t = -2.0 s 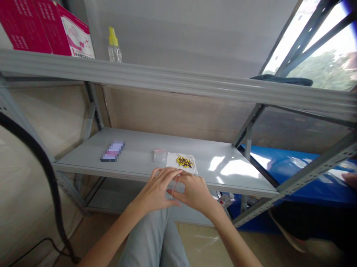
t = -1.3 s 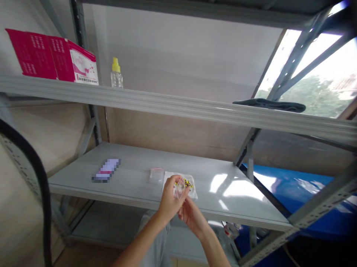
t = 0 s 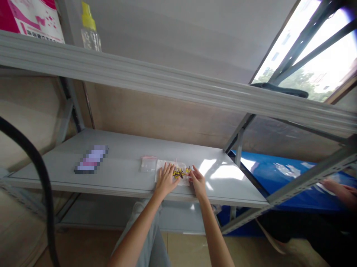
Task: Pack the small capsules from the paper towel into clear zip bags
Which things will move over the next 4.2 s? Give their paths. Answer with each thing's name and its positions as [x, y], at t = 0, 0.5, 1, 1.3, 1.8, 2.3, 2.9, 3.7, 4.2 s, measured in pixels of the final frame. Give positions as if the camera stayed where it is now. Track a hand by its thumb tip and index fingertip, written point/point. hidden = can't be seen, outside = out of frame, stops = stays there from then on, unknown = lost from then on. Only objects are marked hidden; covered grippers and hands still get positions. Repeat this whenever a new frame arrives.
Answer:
clear zip bag: [184, 171] [183, 169] [180, 170] [183, 170] [190, 166] [182, 175] [162, 175] [162, 182] [164, 185]
left hand: [178, 178]/[175, 165] [178, 178]/[175, 167] [179, 178]/[176, 168] [178, 178]/[175, 168] [175, 175]/[174, 165] [176, 176]/[177, 176] [157, 172]/[157, 172] [161, 171]/[162, 173] [161, 172]/[160, 177]
right hand: [190, 171]/[192, 165] [189, 168]/[191, 164] [187, 167]/[185, 166] [191, 167]/[189, 166] [196, 167]/[194, 169] [190, 168]/[187, 172] [179, 169]/[176, 173] [168, 171]/[166, 174] [169, 173]/[169, 177]

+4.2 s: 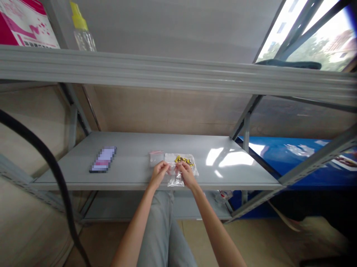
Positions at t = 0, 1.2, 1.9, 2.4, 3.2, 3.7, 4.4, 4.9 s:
clear zip bag: [174, 176] [171, 175] [169, 176] [171, 175] [156, 155] hidden hidden hidden
left hand: [170, 165]/[170, 169] [169, 165]/[167, 170] [169, 166]/[170, 171] [169, 165]/[170, 171] [157, 148]/[154, 145] [165, 156]/[163, 149] [162, 163]/[160, 154] [159, 161]/[159, 153]
right hand: [178, 164]/[178, 168] [175, 164]/[175, 168] [171, 167]/[173, 170] stops

